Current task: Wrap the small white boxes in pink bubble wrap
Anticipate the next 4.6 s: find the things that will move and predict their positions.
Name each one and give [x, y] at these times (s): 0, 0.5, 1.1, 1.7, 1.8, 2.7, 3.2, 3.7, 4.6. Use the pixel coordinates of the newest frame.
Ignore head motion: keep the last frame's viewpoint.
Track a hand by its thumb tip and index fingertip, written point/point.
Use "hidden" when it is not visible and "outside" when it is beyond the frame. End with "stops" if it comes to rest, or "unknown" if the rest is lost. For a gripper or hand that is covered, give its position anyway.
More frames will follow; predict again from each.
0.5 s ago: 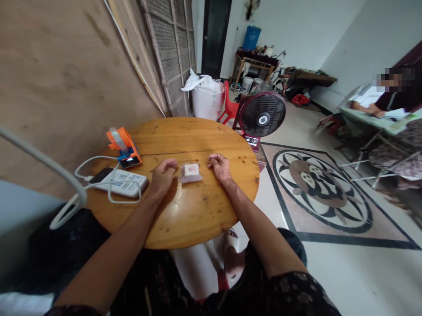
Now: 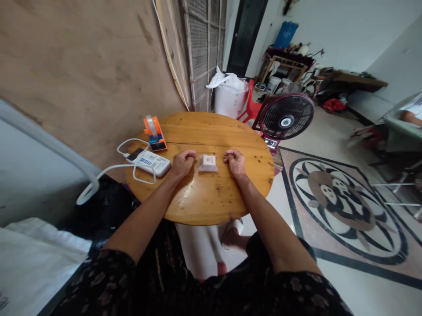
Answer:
left hand: [192, 159]/[197, 155] [192, 159]/[198, 156] [194, 159]/[197, 156] [206, 169]/[205, 147] [207, 168]/[205, 146] [207, 167]/[206, 145] [210, 164]/[207, 149] [212, 169]/[210, 145] [214, 171]/[214, 165]
right hand: [229, 156]/[227, 153] [229, 158]/[227, 155] [229, 155]/[228, 154] [223, 147]/[223, 146] [221, 144]/[220, 143] [209, 156]/[208, 156] [211, 151]/[210, 153] [218, 142]/[218, 145] [225, 136]/[226, 140]

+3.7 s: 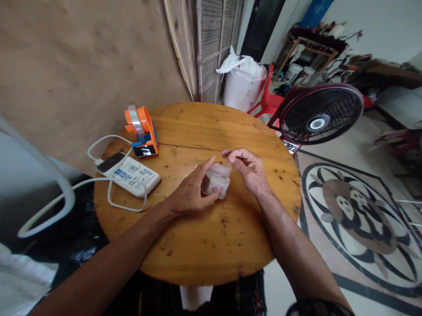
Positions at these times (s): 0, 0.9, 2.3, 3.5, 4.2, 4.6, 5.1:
small white box with red logo: [216, 184] [217, 197] [214, 202] [217, 188] stops
pink bubble wrap sheet: [217, 180] [222, 180] [218, 183] [221, 174] [216, 166] [217, 168] [220, 168]
left hand: [216, 194]/[216, 158] [220, 204]/[221, 191] [214, 192]/[217, 162] [213, 180]/[210, 165] [190, 165]/[190, 170] [187, 165]/[186, 153] [203, 187]/[210, 165]
right hand: [229, 158]/[230, 161] [239, 144]/[239, 149] [234, 165]/[233, 168] [238, 153]/[239, 161] [248, 161]/[244, 166] [249, 159]/[244, 163] [248, 159]/[243, 162]

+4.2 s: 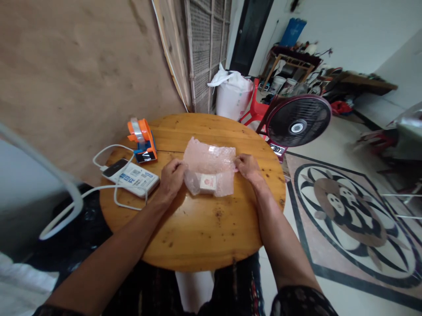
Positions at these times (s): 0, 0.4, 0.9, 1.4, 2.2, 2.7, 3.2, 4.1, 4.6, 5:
small white box with red logo: [208, 183] [208, 183] [208, 183] [208, 183] [208, 183] [208, 183] [208, 183] [213, 180] [234, 169] [256, 175]
pink bubble wrap sheet: [210, 168] [210, 169] [213, 169] [209, 175] [209, 179] [203, 182] [205, 180] [209, 179] [209, 180] [207, 184]
left hand: [186, 166]/[186, 171] [184, 166]/[183, 156] [198, 184]/[203, 165] [198, 198]/[206, 199] [208, 206]/[217, 209] [212, 216]/[225, 220] [213, 215]/[224, 218] [215, 220]/[232, 208] [218, 223]/[232, 209] [219, 224]/[232, 211]
right hand: [237, 161]/[234, 166] [238, 160]/[234, 164] [238, 160]/[234, 163] [238, 160]/[234, 163] [236, 161]/[233, 163] [214, 177]/[210, 167] unknown

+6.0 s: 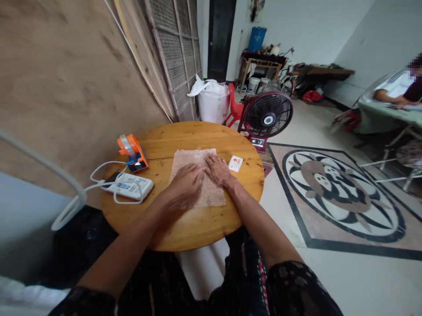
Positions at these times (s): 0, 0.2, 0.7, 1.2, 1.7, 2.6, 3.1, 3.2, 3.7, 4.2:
left hand: [200, 181]/[204, 172] [198, 179]/[198, 168] stops
right hand: [204, 168]/[206, 158] [204, 167]/[206, 157] [199, 172]/[196, 160] [207, 183]/[206, 163] [217, 185]/[210, 173] [210, 192]/[213, 175] [212, 191]/[215, 175] [213, 190]/[215, 175] [232, 169]/[232, 159] [234, 169]/[239, 156]

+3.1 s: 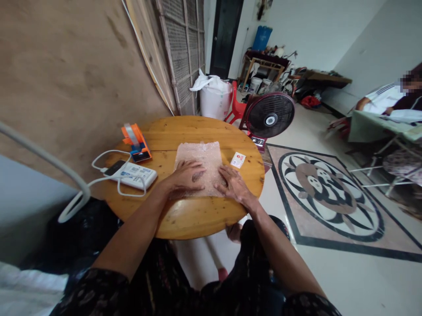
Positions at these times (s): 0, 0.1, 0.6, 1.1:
right hand: [215, 185]/[218, 169] [216, 183]/[218, 170] [235, 165]/[236, 155] [236, 165]/[242, 152]

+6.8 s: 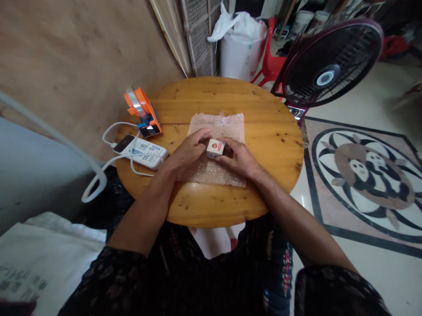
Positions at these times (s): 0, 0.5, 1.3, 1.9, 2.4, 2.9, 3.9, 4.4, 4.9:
pink bubble wrap sheet: [215, 149] [215, 149] [214, 151] [211, 137] [213, 141] [213, 141] [212, 140] [211, 139] [218, 142]
left hand: [205, 148]/[217, 134] [212, 155]/[223, 142] [213, 153]/[221, 141] [213, 152]/[220, 145] [217, 158]/[221, 147] [210, 148]/[211, 150] [211, 149]/[210, 151] [208, 149]/[208, 151] [194, 150]/[199, 142]
right hand: [217, 159]/[215, 140] [222, 160]/[218, 136] [230, 170]/[224, 152] [225, 160]/[221, 163] [225, 148]/[228, 155] [222, 145]/[231, 152] [233, 144]/[232, 142] [216, 155]/[213, 154] [216, 161]/[215, 155]

